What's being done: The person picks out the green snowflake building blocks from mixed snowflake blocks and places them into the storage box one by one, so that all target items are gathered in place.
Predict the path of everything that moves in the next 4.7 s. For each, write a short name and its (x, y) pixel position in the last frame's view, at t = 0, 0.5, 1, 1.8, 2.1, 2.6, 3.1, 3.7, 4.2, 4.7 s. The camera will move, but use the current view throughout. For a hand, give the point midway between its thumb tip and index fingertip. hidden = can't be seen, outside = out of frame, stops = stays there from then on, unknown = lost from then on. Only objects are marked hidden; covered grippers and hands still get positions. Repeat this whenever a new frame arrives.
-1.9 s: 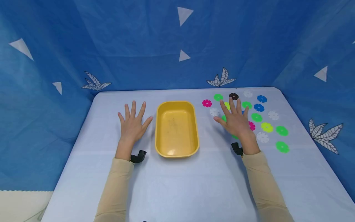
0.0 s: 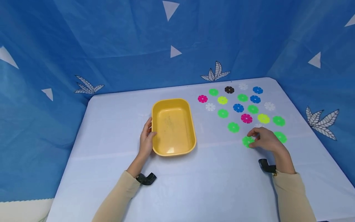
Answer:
green snowflake block: (248, 142) (248, 143) (218, 114) (167, 111) (166, 114) (164, 114) stops
right hand: (249, 142) (251, 141) (223, 113) (170, 110) (169, 112) (167, 113) (182, 108) (233, 121) (236, 126) (237, 126)

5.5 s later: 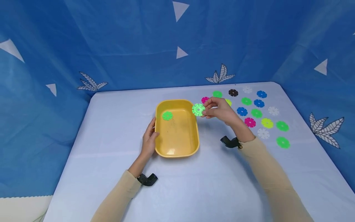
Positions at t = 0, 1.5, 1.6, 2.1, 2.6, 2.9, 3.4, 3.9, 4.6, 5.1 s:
green snowflake block: (199, 110) (168, 126) stops
green snowflake block: (227, 116) (227, 116) (227, 116) (227, 116) (227, 116) (227, 116) (226, 116) (227, 116) (203, 112) (173, 127)
right hand: (203, 110) (171, 125) (170, 125) (174, 118) (219, 109) (230, 110) (229, 116) (232, 115) (207, 111) (178, 127)

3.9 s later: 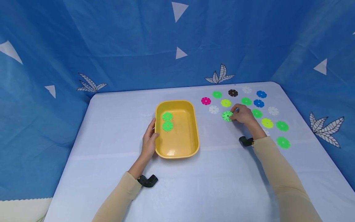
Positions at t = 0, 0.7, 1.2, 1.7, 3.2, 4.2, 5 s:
green snowflake block: (227, 116) (203, 112) (173, 128) (169, 135) (167, 138) stops
right hand: (232, 116) (207, 112) (178, 127) (172, 134) (180, 119) (220, 94) (222, 92)

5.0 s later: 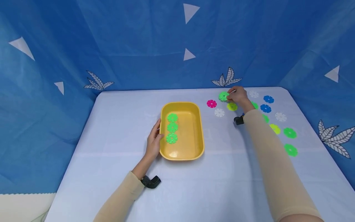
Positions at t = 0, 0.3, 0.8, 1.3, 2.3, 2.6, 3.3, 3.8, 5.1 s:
green snowflake block: (224, 96) (217, 97) (192, 114) (176, 144) (172, 151) stops
green snowflake block: (291, 150) (291, 150) (291, 150) (291, 150) (291, 150) (291, 150) (291, 150) (291, 150) (246, 133)
right hand: (228, 95) (222, 95) (197, 114) (179, 144) (175, 149) (182, 139) (277, 134) (294, 147) (250, 130)

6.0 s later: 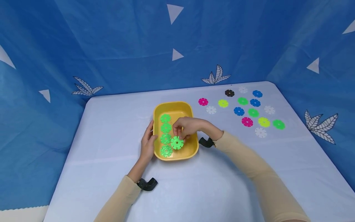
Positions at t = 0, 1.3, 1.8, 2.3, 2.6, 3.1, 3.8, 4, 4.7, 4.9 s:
green snowflake block: (279, 125) (279, 125) (279, 125) (279, 125) (279, 125) (280, 123) (261, 117) (245, 116) (182, 127) (178, 132)
right hand: (178, 139) (178, 141) (213, 118) (280, 116) (284, 121) (285, 125) (266, 115) (248, 113) (184, 123) (179, 129)

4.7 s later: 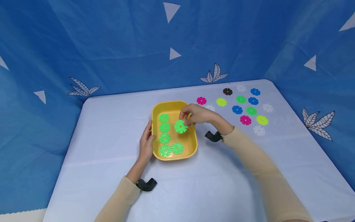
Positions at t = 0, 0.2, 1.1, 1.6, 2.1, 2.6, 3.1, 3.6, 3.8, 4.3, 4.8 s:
green snowflake block: (181, 126) (176, 132) (176, 135) stops
green snowflake block: (251, 111) (251, 111) (251, 111) (251, 111) (251, 111) (251, 111) (251, 111) (252, 111) (252, 111) (245, 103) (194, 106)
right hand: (183, 123) (177, 129) (178, 133) (178, 132) (193, 122) (248, 106) (256, 109) (255, 111) (257, 111) (249, 102) (198, 104)

